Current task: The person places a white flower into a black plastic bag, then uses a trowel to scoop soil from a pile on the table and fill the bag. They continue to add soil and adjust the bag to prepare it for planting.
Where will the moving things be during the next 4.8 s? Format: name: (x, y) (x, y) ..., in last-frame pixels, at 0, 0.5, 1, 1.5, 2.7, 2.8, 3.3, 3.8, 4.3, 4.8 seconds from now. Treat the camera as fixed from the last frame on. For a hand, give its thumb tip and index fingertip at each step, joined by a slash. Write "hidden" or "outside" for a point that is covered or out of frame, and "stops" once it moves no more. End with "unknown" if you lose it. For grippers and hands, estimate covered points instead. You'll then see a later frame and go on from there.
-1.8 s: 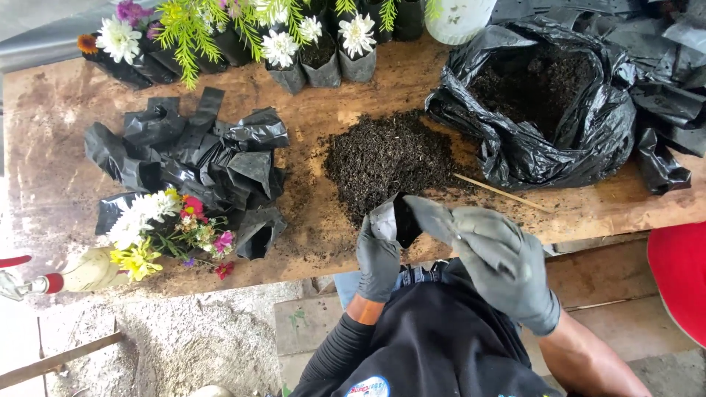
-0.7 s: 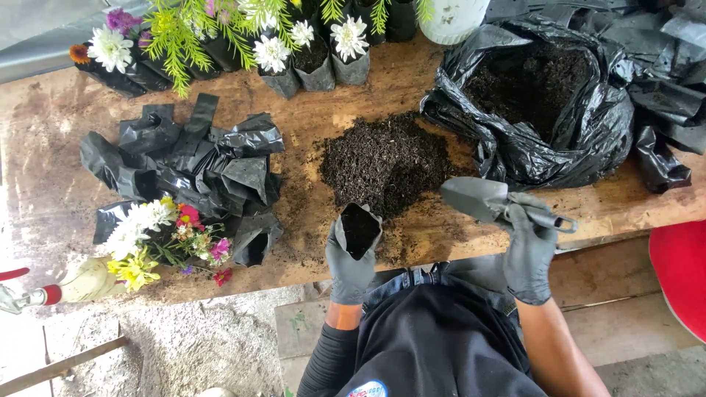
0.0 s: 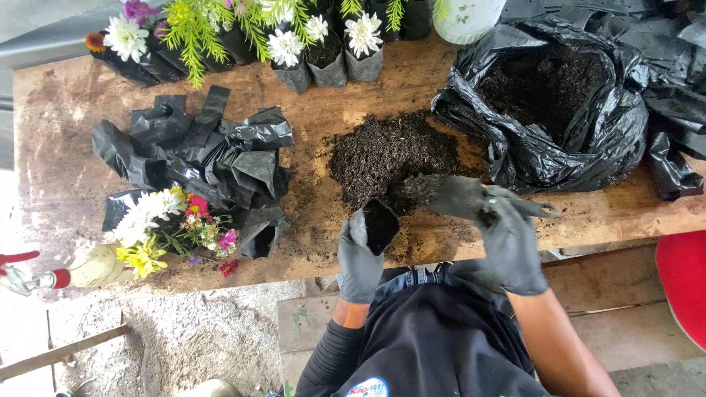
garden trowel with black handle: (477, 200) (455, 229) (471, 230) (474, 208) (446, 227) (449, 225) (510, 221) (515, 195) (456, 198) (486, 208)
small black plastic planting bag: (375, 226) (400, 221) (399, 224) (356, 223) (401, 221) (403, 221) (411, 222) (400, 226) (379, 225) (388, 219)
left hand: (346, 218)/(365, 206) (377, 203)/(388, 203) (385, 218)/(381, 210) (341, 220)/(343, 204) (379, 201)/(399, 205) (376, 207)/(402, 207) (385, 211)/(405, 201) (370, 206)/(398, 200) (355, 210)/(375, 204) (359, 205)/(379, 194)
right hand: (490, 200)/(494, 197) (452, 233)/(456, 230) (454, 228)/(461, 232) (483, 198)/(494, 195) (442, 227)/(451, 223) (452, 228)/(458, 229) (522, 217)/(519, 221) (523, 183)/(526, 184) (463, 189)/(470, 190) (496, 204)/(499, 203)

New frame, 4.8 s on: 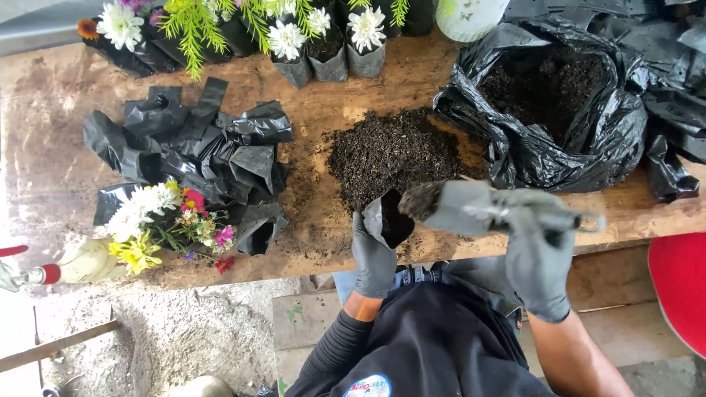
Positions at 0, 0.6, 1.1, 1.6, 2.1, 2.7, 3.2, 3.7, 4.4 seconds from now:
garden trowel with black handle: (491, 211) (447, 238) (497, 208) (499, 207) (499, 201) stops
small black plastic planting bag: (388, 219) (403, 220) (414, 220) (401, 223) (416, 234) (422, 217) (417, 210) (427, 207) (424, 214)
left hand: (359, 204)/(379, 193) (379, 210)/(403, 196) (381, 201)/(421, 202) (376, 206)/(407, 205) (382, 203)/(412, 199) (406, 228)/(389, 207) (412, 207)/(399, 188) (409, 208)/(405, 180) (418, 209)/(401, 182)
right hand: (499, 207)/(503, 205) (446, 243)/(453, 243) (488, 197)/(493, 197) (516, 218)/(515, 215) (418, 263)/(429, 208) (423, 237)/(441, 205) (441, 219)/(442, 199) (446, 201)/(444, 184) (466, 229)/(464, 217)

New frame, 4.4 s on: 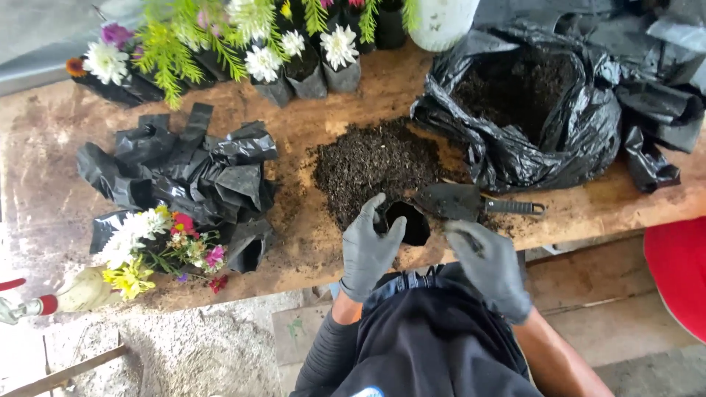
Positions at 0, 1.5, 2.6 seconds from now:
garden trowel with black handle: (479, 204) (451, 195) (444, 236)
left hand: (399, 219)/(382, 194) (387, 227)/(379, 204) (390, 228)/(385, 228)
right hand: (449, 235)/(447, 223) (469, 189)/(483, 192) (452, 251)/(456, 246)

